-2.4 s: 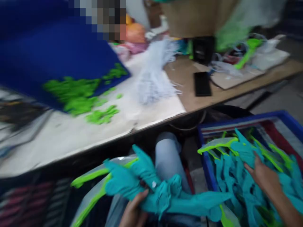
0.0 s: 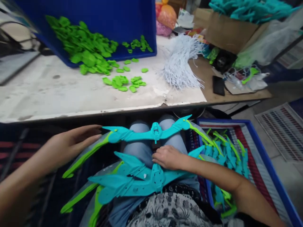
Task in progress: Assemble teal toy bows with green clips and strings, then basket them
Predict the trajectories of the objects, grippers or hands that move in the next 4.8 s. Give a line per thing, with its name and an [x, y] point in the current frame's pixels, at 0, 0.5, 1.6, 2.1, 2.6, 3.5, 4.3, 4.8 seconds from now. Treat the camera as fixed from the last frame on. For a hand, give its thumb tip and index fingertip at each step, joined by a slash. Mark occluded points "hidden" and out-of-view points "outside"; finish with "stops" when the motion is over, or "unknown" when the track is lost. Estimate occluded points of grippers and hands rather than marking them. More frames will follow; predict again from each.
teal toy bow with green tips: [155, 132] [155, 132] [156, 134] [163, 119] [187, 111] [154, 141] stops
teal toy bow with green tips: [157, 180] [157, 180] [162, 183] [157, 191] [158, 190] [156, 207] [161, 201] [160, 189]
right hand: [152, 162]/[155, 159] [216, 120]/[212, 120] [155, 144]/[145, 128] [156, 127]/[147, 109] [185, 114]/[190, 103] outside/[101, 217] outside/[94, 220] [164, 178]/[164, 166]

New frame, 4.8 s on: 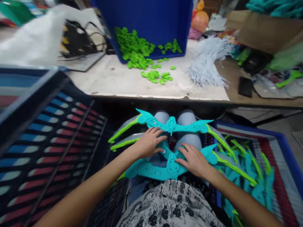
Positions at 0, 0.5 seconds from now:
teal toy bow with green tips: [171, 156] [178, 156]
teal toy bow with green tips: [172, 169] [176, 174]
left hand: [161, 149]/[165, 139] [161, 152]/[155, 144]
right hand: [177, 160]/[178, 150] [186, 174]/[189, 176]

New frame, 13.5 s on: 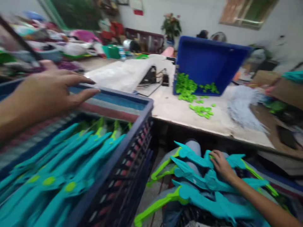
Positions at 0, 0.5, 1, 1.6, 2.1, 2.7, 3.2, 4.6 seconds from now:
teal toy bow with green tips: [208, 161] [225, 166] [221, 159] [217, 158] [217, 159] [220, 155] [223, 158] [223, 158]
small green clip: [211, 156] [237, 165] [226, 159] [217, 159] [217, 158] hidden hidden hidden
small green clip: hidden hidden hidden hidden hidden [223, 119] hidden [225, 161]
left hand: [83, 88]/[83, 85] [225, 165]/[219, 157] [226, 153]/[220, 156] [225, 155]/[219, 156] [218, 161]/[217, 152] [220, 158]/[218, 156] [226, 155]/[221, 156] [227, 158]/[220, 156]
right hand: [213, 159]/[209, 155] [238, 168]/[235, 162] [226, 163]/[223, 159] [216, 161]/[216, 149] [222, 138]/[219, 136] [222, 121]/[220, 118] [227, 128]/[222, 126] [223, 163]/[224, 158]

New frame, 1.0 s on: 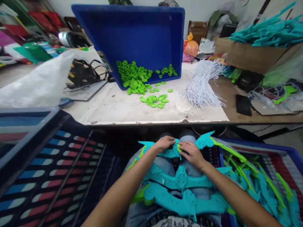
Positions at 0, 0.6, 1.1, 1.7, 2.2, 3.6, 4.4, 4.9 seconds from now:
teal toy bow with green tips: [176, 149] [174, 148] [173, 149] [173, 145] [177, 147] [177, 147] [174, 145] [170, 144]
small green clip: hidden hidden hidden [176, 104] hidden [178, 150] [174, 142] [170, 142]
left hand: [181, 141]/[178, 144] [178, 143]/[176, 145] [174, 152]/[175, 141] [173, 148]/[173, 146] [177, 143]/[177, 145] [178, 147]/[177, 145] [168, 148]/[177, 144] [161, 148]/[175, 142]
right hand: [179, 151]/[177, 148] [174, 151]/[175, 138] [172, 126]/[171, 125] [175, 107]/[173, 104] [181, 113]/[177, 112] [177, 152]/[177, 147] [205, 124]/[202, 122] [213, 105]/[213, 105]

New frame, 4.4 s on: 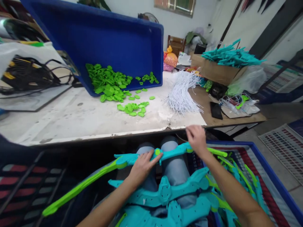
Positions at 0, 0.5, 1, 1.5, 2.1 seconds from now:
white string: hidden hidden [223, 157] [217, 137] [215, 137]
left hand: [151, 160]/[161, 153] [144, 161]/[159, 152] [165, 166]/[168, 157] [206, 153]/[208, 154] [212, 155]/[215, 156]
right hand: [186, 130]/[184, 129] [193, 111]/[193, 111] [238, 183]/[235, 183] [219, 151]/[218, 153] [218, 152]/[217, 154]

